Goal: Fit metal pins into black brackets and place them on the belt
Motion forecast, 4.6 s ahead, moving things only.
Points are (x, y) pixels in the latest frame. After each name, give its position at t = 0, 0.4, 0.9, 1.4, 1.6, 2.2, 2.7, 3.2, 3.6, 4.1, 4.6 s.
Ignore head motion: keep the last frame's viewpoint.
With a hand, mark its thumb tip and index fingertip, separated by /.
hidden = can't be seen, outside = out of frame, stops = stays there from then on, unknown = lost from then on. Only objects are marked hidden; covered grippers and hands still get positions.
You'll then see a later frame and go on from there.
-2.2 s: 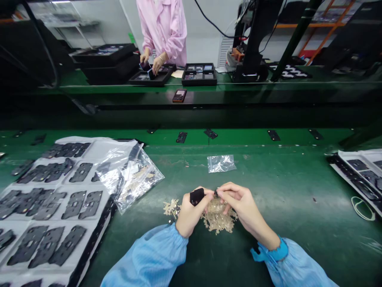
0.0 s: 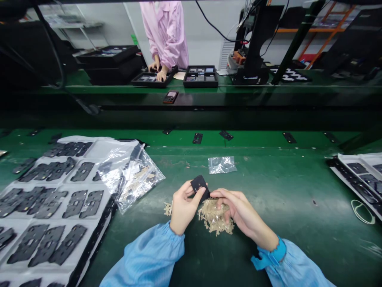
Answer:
left hand: (205, 188)/(202, 182) (210, 191)/(206, 185) (210, 194)/(209, 187) (210, 193)/(208, 187) (211, 192)/(208, 187) (206, 189)/(203, 183) (207, 189)/(203, 183) (206, 189)/(204, 183) (207, 190)/(204, 184) stops
right hand: (222, 190)/(213, 195) (218, 196)/(215, 199) (216, 200)/(218, 204) (215, 200)/(216, 204) (216, 198)/(217, 203) (219, 194)/(213, 196) (218, 195)/(213, 198) (218, 196)/(212, 197) (216, 195)/(213, 198) (213, 197)/(214, 201) (213, 197)/(213, 202)

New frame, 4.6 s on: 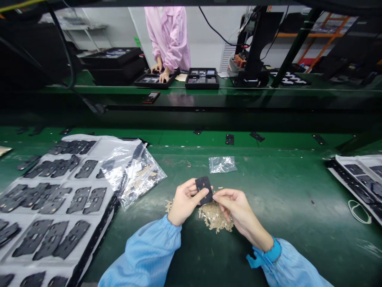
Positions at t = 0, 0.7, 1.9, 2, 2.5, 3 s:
black bracket: (204, 190) (204, 189) (212, 196) (212, 196) (213, 194) (199, 142)
left hand: (209, 189)/(207, 182) (206, 188)/(205, 184) (211, 195)/(213, 195) (211, 197)/(213, 197) (211, 197)/(215, 199) (197, 186)/(194, 166)
right hand: (214, 195)/(214, 199) (222, 191)/(215, 191) (220, 198)/(213, 200) (224, 200)/(214, 199) (223, 201)/(213, 199) (204, 150)/(201, 152)

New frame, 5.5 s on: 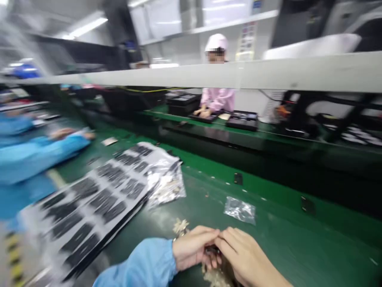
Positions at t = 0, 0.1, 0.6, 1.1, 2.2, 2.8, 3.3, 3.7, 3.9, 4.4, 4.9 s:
black bracket: (213, 250) (197, 271) (206, 255) (213, 242) (226, 261) (164, 239) (172, 222) (167, 218) (180, 231) (208, 225) (206, 236)
small metal pin: hidden hidden hidden hidden hidden hidden hidden hidden (192, 245) (223, 239) (221, 239)
left hand: (219, 227)/(224, 242) (202, 258)/(205, 259) (129, 175)/(130, 174) (148, 171)/(148, 168) (221, 257)/(218, 253) (176, 238)/(179, 241) (180, 226)/(179, 226) (176, 221)/(179, 217) (191, 244)/(192, 238) (222, 234)/(223, 233) (217, 243)/(216, 248)
right hand: (226, 248)/(217, 242) (201, 284)/(191, 267) unknown

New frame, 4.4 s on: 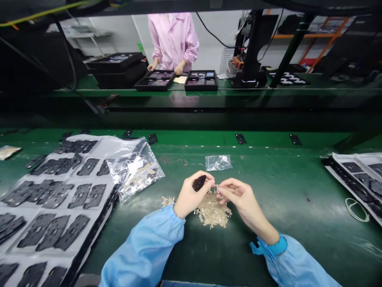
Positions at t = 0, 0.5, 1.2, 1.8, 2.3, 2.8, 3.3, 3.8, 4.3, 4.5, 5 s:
black bracket: (199, 183) (200, 192) (202, 194) (196, 189) (198, 190) (200, 194) (197, 190) (204, 196) (204, 200) (204, 200) (199, 190)
small metal pin: (215, 187) (213, 188) (213, 190) (212, 189) (214, 188) (214, 189) (219, 185) (225, 180) (216, 189) stops
left hand: (214, 183)/(214, 183) (211, 192)/(212, 196) (211, 195)/(211, 200) (205, 193)/(207, 192) (208, 193)/(209, 191) (211, 192)/(214, 193) (205, 191)/(208, 195) (212, 196)/(208, 200) (213, 197)/(219, 191) (213, 196)/(219, 190) (212, 189)/(214, 193)
right hand: (220, 190)/(220, 188) (216, 191)/(216, 191) (217, 194)/(212, 198) (223, 195)/(214, 197) (219, 192)/(215, 191) (216, 192)/(216, 194) (223, 185)/(223, 187) (227, 180)/(228, 182) (219, 190)/(218, 193) (218, 190)/(216, 191) (220, 188)/(218, 189)

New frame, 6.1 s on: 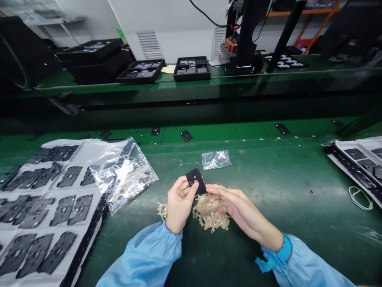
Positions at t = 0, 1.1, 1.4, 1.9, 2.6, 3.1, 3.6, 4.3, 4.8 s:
black bracket: (196, 181) (196, 182) (197, 183) (203, 187) (203, 187) (203, 187) (204, 189) (206, 191) (203, 192)
left hand: (199, 184)/(196, 177) (200, 185)/(196, 180) (201, 184)/(198, 180) (205, 188)/(203, 183) (205, 189)/(203, 183) (205, 189)/(203, 183) (207, 191)/(205, 184) (208, 192)/(206, 184) (206, 193)/(204, 190)
right hand: (220, 190)/(210, 191) (220, 188)/(211, 190) (220, 186)/(211, 188) (214, 194)/(213, 196) (213, 199)/(213, 195) (213, 199)/(213, 195) (215, 195)/(214, 200) (215, 199)/(215, 197) (214, 197)/(213, 193)

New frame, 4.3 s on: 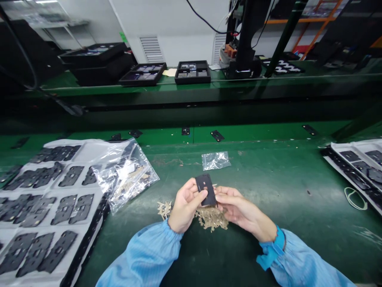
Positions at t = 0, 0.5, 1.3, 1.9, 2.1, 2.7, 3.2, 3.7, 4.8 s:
black bracket: (206, 190) (203, 191) (210, 195) (212, 208) (232, 154) (266, 130) stops
black bracket: (186, 131) (186, 131) (186, 131) (186, 131) (186, 131) (202, 129) (199, 129) (166, 199) (144, 208)
left hand: (208, 191)/(206, 184) (206, 192)/(204, 189) (210, 198)/(215, 198) (212, 194)/(211, 190) (203, 186)/(201, 179) (195, 180)/(198, 182) (194, 181)/(199, 184) (189, 178)/(197, 176) (161, 205)/(159, 206)
right hand: (215, 197)/(215, 196) (213, 196)/(213, 192) (224, 199)/(212, 198) (215, 200)/(212, 203) (241, 155)/(236, 157) (207, 128)/(212, 127) (202, 133)/(205, 129) (196, 174)/(193, 175) (217, 182)/(215, 182)

